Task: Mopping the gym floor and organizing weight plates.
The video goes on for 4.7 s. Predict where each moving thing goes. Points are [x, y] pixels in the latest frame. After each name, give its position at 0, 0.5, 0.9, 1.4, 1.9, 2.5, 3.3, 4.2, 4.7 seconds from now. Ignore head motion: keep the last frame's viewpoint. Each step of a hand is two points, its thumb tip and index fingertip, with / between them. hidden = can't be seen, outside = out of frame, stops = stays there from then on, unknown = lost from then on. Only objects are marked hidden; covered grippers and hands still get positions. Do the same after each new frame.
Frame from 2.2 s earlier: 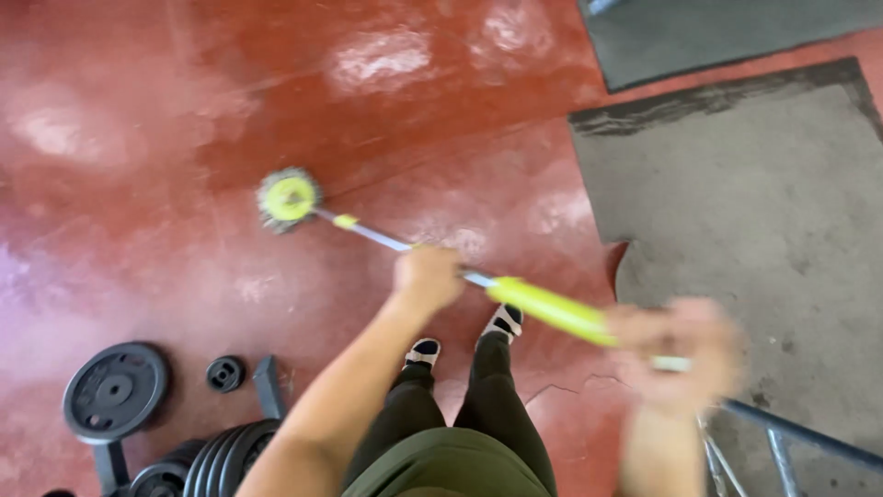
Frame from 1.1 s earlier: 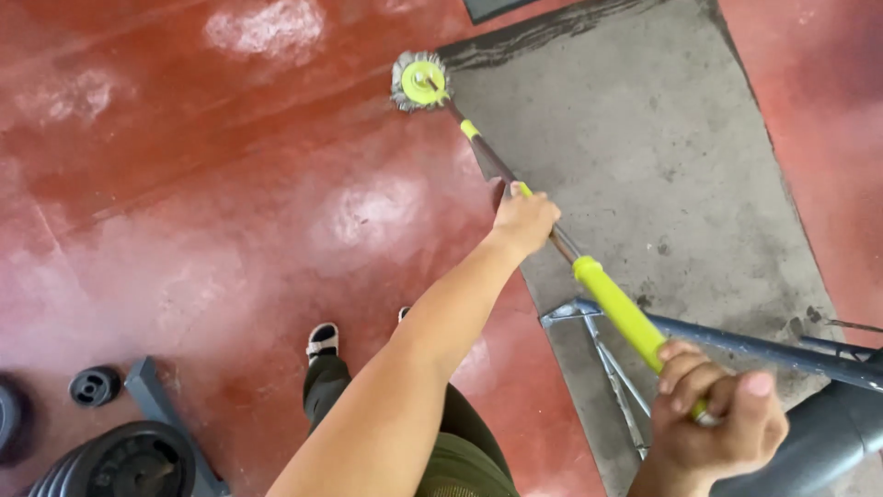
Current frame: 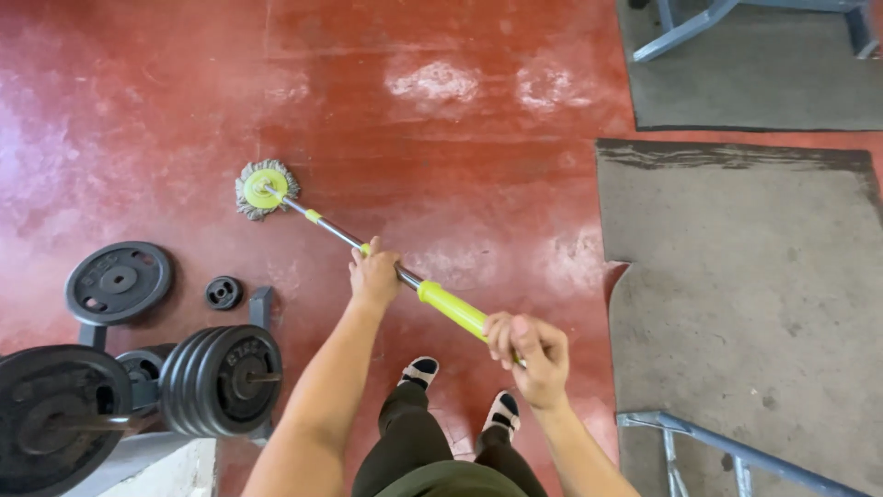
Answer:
spin mop with lime-green handle: [370, 251] [638, 321] [724, 313] [552, 309] [341, 286] [709, 393] [522, 339] [527, 337] [845, 473]
left hand: [390, 277]/[397, 265] [652, 357]/[648, 352] [711, 342]/[716, 346] [588, 345]/[586, 344] [367, 305]/[373, 298] [721, 433]/[722, 431] [555, 372]/[556, 374] [549, 370]/[553, 366] [796, 479]/[801, 483]
right hand: [517, 328]/[515, 362] outside outside outside [469, 387]/[466, 426] outside outside outside outside

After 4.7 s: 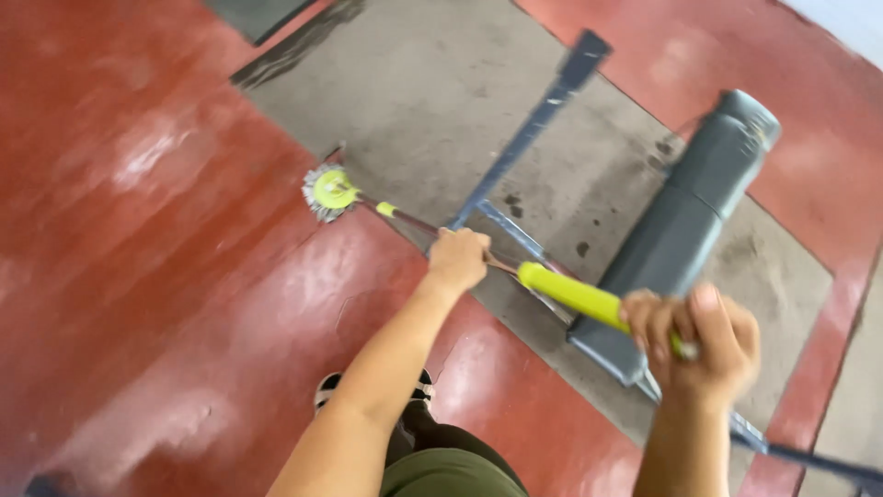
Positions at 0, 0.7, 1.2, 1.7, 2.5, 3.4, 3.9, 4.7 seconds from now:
spin mop with lime-green handle: [455, 240] [560, 267] [601, 305] [617, 305] [559, 308] [559, 308] [559, 308] hidden
left hand: [473, 260]/[479, 259] [566, 286]/[553, 273] [605, 315]/[596, 295] [625, 317]/[612, 303] [500, 339]/[499, 333] outside outside outside
right hand: [712, 296]/[701, 345] outside/[849, 295] [721, 344]/[746, 337] [704, 374]/[706, 367] [574, 344]/[574, 339] [194, 414]/[191, 403] outside outside

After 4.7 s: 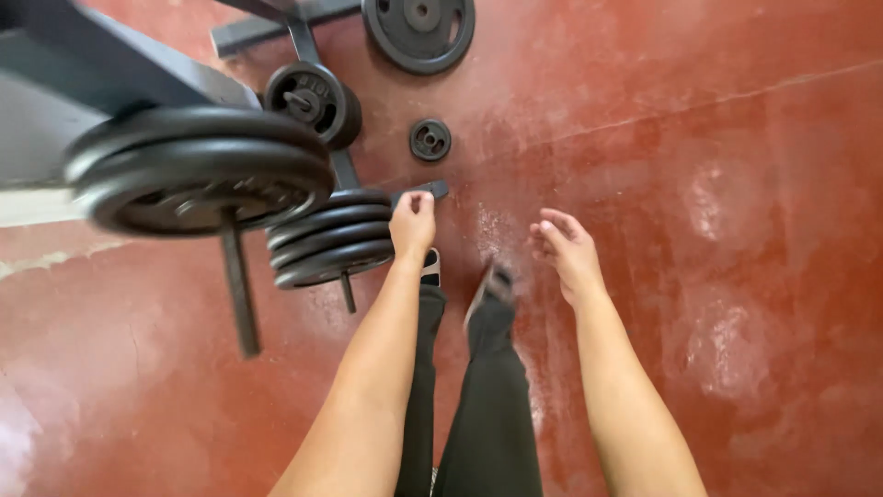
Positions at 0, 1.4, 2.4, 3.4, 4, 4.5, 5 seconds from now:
small black weight plate: [429, 139] [429, 139] [506, 220] outside outside outside outside
left hand: [429, 198]/[427, 200] [320, 66]/[317, 56] [491, 219]/[474, 206] outside outside outside outside
right hand: [543, 229]/[545, 216] [376, 68]/[380, 64] [515, 191]/[510, 198] outside outside outside [572, 288]/[570, 265]

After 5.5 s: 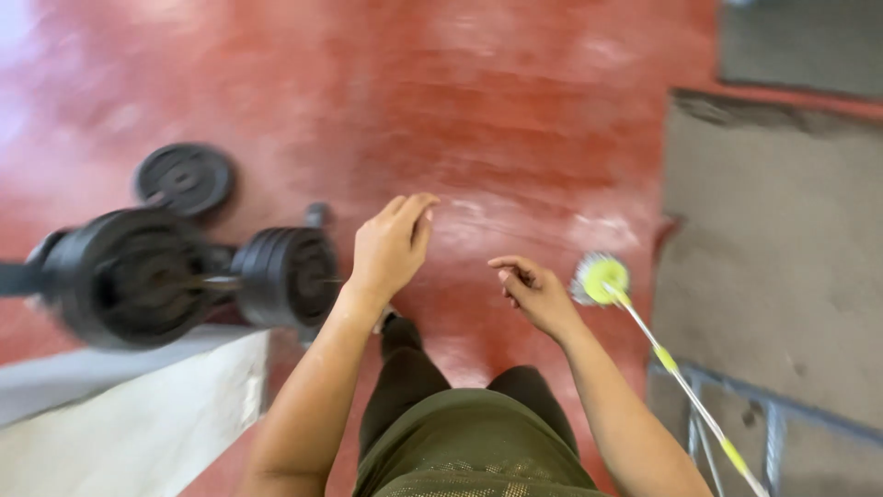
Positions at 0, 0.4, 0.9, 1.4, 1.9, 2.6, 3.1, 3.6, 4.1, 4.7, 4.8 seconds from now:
spin mop with lime-green handle: [697, 403] [697, 403] [697, 403] [697, 403] [697, 403] [690, 459] [715, 429] [537, 346] [429, 312] [734, 407] [767, 424]
left hand: [428, 220]/[438, 207] [626, 319]/[620, 316] [794, 453]/[780, 450] outside outside outside [806, 475]/[796, 458] [591, 366]/[582, 365] [471, 324]/[463, 320] [774, 440]/[774, 427] [810, 453]/[809, 441]
right hand: [506, 279]/[493, 267] [681, 351]/[672, 341] outside outside outside outside outside outside [626, 452]/[628, 463] outside outside

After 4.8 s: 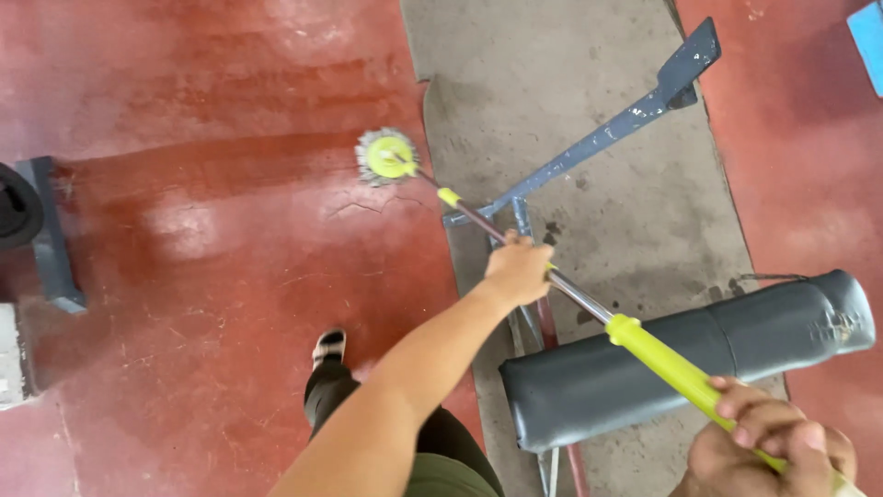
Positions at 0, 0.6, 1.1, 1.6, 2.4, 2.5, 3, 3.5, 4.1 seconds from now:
spin mop with lime-green handle: [542, 269] [334, 289] [150, 329] [467, 335] [353, 358] [279, 372] [209, 381] [479, 404] [419, 421]
left hand: [538, 276]/[538, 265] [337, 293]/[336, 289] [173, 328]/[170, 320] [460, 333]/[462, 314] [366, 357]/[365, 349] [290, 370]/[291, 365] [225, 372]/[224, 369] [476, 386]/[481, 377] [425, 409]/[422, 400]
right hand: [812, 434]/[778, 454] [512, 392]/[502, 410] [149, 472]/[160, 485] outside outside outside outside outside outside

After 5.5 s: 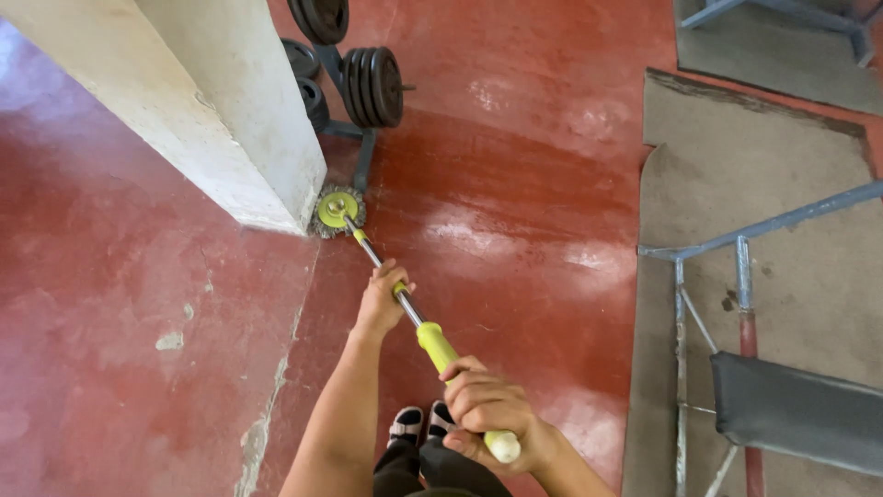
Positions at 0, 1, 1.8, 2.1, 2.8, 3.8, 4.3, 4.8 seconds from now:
spin mop with lime-green handle: [400, 290] [326, 220] [327, 263] [379, 302] [750, 412] [492, 322] [392, 314] [658, 382]
left hand: [409, 291]/[404, 291] [367, 231]/[360, 231] [373, 284]/[369, 281] [397, 315]/[395, 305] [700, 423]/[705, 410] [485, 340]/[483, 337] [384, 335]/[378, 319] [634, 394]/[626, 386]
right hand: [437, 444]/[473, 444] [278, 323]/[310, 339] [314, 374]/[343, 402] [431, 410]/[440, 434] outside [684, 396]/[678, 387] [482, 369]/[480, 368] outside

